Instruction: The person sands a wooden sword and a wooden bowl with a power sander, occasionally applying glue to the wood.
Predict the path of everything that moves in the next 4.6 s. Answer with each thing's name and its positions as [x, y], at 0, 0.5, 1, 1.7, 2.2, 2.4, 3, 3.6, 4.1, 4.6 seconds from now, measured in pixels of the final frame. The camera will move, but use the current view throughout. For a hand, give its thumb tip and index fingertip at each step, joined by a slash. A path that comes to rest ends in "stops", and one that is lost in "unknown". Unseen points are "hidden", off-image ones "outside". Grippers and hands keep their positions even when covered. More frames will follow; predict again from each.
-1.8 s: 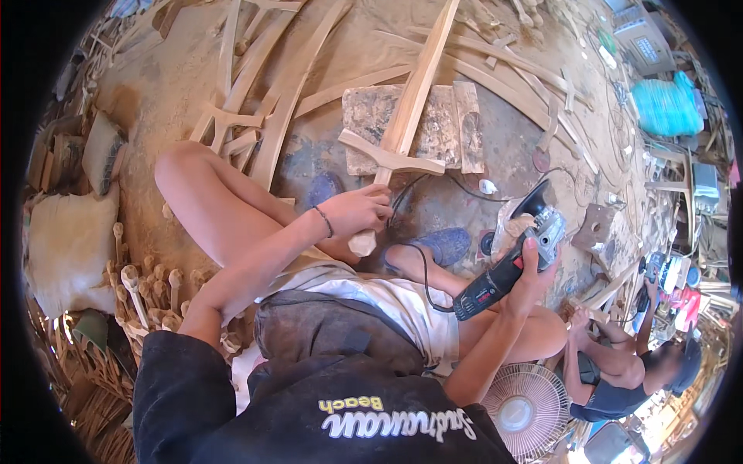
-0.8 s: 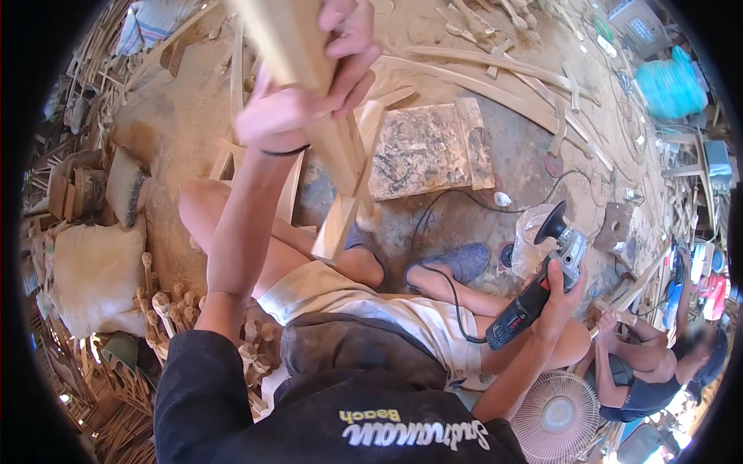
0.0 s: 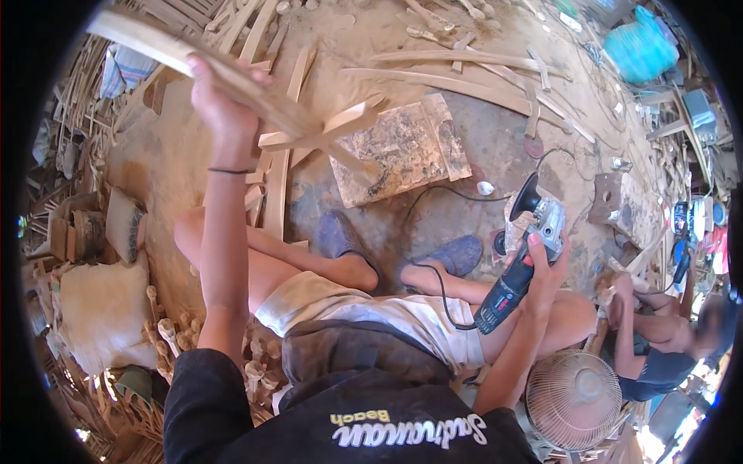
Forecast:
wooden sword with crossguard: [250, 90] [235, 130] [308, 108] [405, 137] [392, 155] [393, 157] [395, 157] [399, 156] [395, 157] [390, 162]
angle grinder power sander: [525, 262] [531, 252] [533, 251] [526, 215] [432, 171] [400, 186] [381, 188] [369, 188] [390, 197] [401, 185]
left hand: [184, 63]/[232, 61] [196, 63]/[216, 77] [300, 36]/[317, 62] [371, 159]/[338, 128] [346, 217]/[336, 216] [350, 218]/[338, 217] [347, 221]/[339, 219] [346, 221]/[338, 217] stops
right hand: [532, 235]/[550, 222] [551, 225]/[540, 225] [548, 226]/[540, 224] [530, 190]/[557, 181] [418, 181]/[444, 142] [392, 201]/[403, 157] [380, 206]/[385, 165] [367, 206]/[371, 164] [387, 218]/[392, 174] [393, 201]/[405, 160]

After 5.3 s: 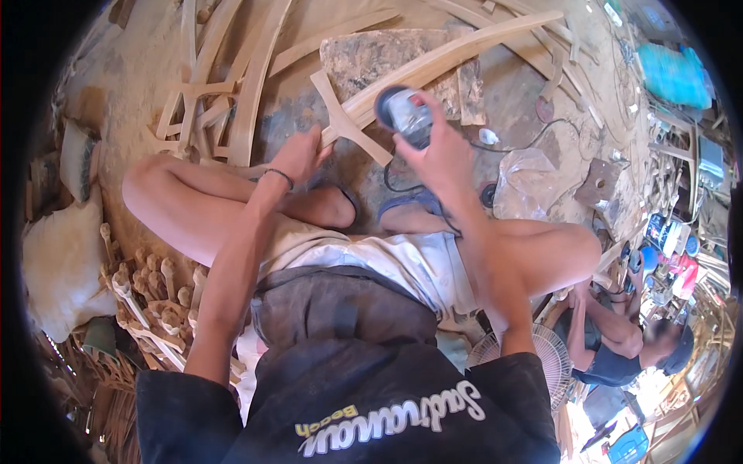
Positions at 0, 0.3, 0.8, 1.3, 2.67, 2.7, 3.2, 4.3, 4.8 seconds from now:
wooden sword with crossguard: [395, 84] [400, 86] [396, 85] [394, 77] [371, 103] [372, 103] [340, 85] [325, 97] [334, 82]
angle grinder power sander: [412, 122] [458, 91] [450, 77] [392, 103] [513, 109] [521, 111] [419, 111] [448, 99] [556, 121]
left hand: [327, 148]/[316, 142] [330, 146]/[320, 139] [325, 150]/[312, 144] [300, 140]/[292, 130] [264, 149]/[258, 139] [265, 149]/[259, 139] [226, 135]/[225, 125] [210, 142]/[209, 136] [199, 132]/[198, 131]
right hand: [401, 139]/[423, 96] [439, 102]/[469, 72] [436, 91]/[459, 59] [391, 124]/[405, 81] [493, 116]/[521, 98] [503, 117]/[531, 102] [412, 132]/[434, 93] [438, 120]/[465, 89] [546, 114]/[573, 117]

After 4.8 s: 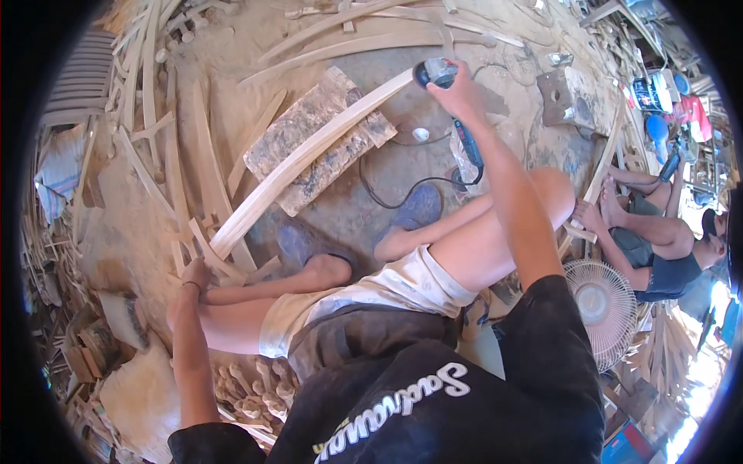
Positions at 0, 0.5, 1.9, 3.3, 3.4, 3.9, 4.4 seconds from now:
wooden sword with crossguard: [281, 174] [279, 157] [304, 158] [298, 174] [298, 171] [303, 161] [302, 165]
angle grinder power sander: [443, 81] [430, 93] [274, 208] [307, 173] [323, 144] [285, 188] [339, 102]
left hand: [208, 267]/[207, 267] [237, 225]/[239, 238] [279, 233]/[277, 247] stops
right hand: [429, 84]/[455, 65] [411, 95]/[443, 66] [279, 225]/[266, 186] [311, 191]/[310, 153] [323, 163]/[326, 125] [295, 203]/[293, 162] [333, 120]/[345, 85]

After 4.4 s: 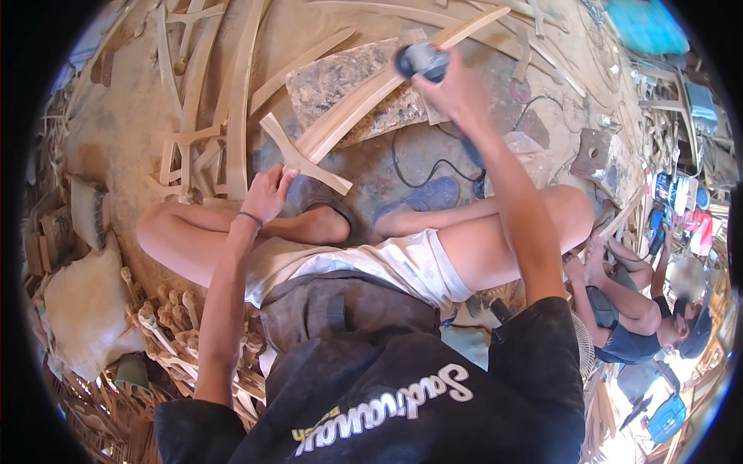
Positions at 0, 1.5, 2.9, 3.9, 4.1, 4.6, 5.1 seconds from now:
wooden sword with crossguard: [353, 107] [352, 105] [346, 94] [338, 107] [346, 104] [337, 105] [350, 100]
angle grinder power sander: [428, 66] [429, 65] [467, 80] [466, 71] [492, 70] [409, 86] [517, 75]
left hand: [294, 171]/[281, 182] [294, 172]/[281, 186] [306, 133]/[279, 144] [284, 154]/[253, 161] [289, 146]/[258, 156] [280, 148]/[254, 158] [283, 143]/[255, 150]
right hand: [415, 79]/[441, 54] [420, 80]/[454, 62] [447, 84]/[481, 59] [451, 77]/[483, 63] [478, 71]/[510, 64] [405, 106]/[431, 81] [502, 70]/[531, 72]

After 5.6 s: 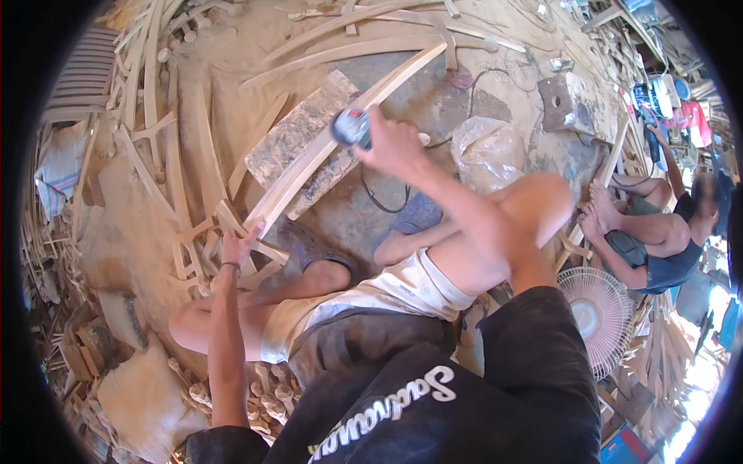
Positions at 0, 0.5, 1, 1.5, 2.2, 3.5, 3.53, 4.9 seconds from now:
wooden sword with crossguard: [302, 168] [300, 170] [290, 195] [293, 188] [291, 185] [292, 184] [292, 182] [302, 160]
angle grinder power sander: [354, 130] [403, 91] [375, 132] [440, 101] [444, 104] [456, 93] [461, 91] [359, 140]
left hand: [261, 226]/[247, 236] [253, 229]/[242, 242] [236, 257]/[222, 272] [236, 252]/[224, 265] [230, 255]/[224, 270] [232, 253]/[225, 268] [232, 252]/[225, 267] [276, 226]/[267, 223]
right hand: [358, 149]/[374, 120] [395, 107]/[425, 89] [378, 152]/[399, 122] [429, 113]/[461, 100] [434, 116]/[465, 101] [443, 105]/[478, 93] [447, 103]/[482, 93] [350, 158]/[361, 112]

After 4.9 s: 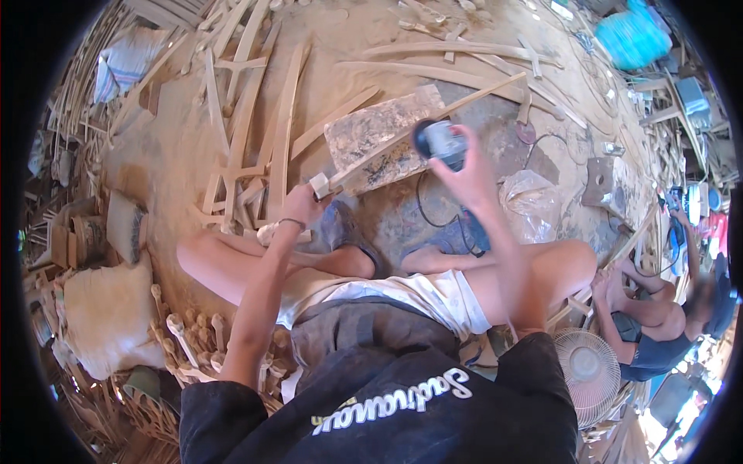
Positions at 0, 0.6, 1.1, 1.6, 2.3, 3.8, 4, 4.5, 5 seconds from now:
wooden sword with crossguard: [378, 151] [386, 150] [386, 150] [372, 164] [368, 165] [365, 165] [368, 160] [366, 164] [360, 152]
angle grinder power sander: [448, 148] [354, 185] [353, 183] [408, 156] [401, 164] [462, 134] [470, 135] [434, 148] [509, 131]
left hand: [332, 198]/[322, 192] [336, 199]/[329, 189] [335, 198]/[326, 188] [336, 200]/[326, 188] [335, 201]/[324, 195] [334, 199]/[322, 196] [331, 196]/[320, 193] [327, 200]/[318, 196] [304, 191]/[298, 186]
right hand: [435, 160]/[458, 127] [355, 208]/[361, 170] [355, 209]/[361, 170] [405, 176]/[422, 144] [398, 184]/[413, 151] [451, 147]/[482, 130] [459, 146]/[488, 132] [432, 166]/[458, 145] [497, 135]/[527, 129]

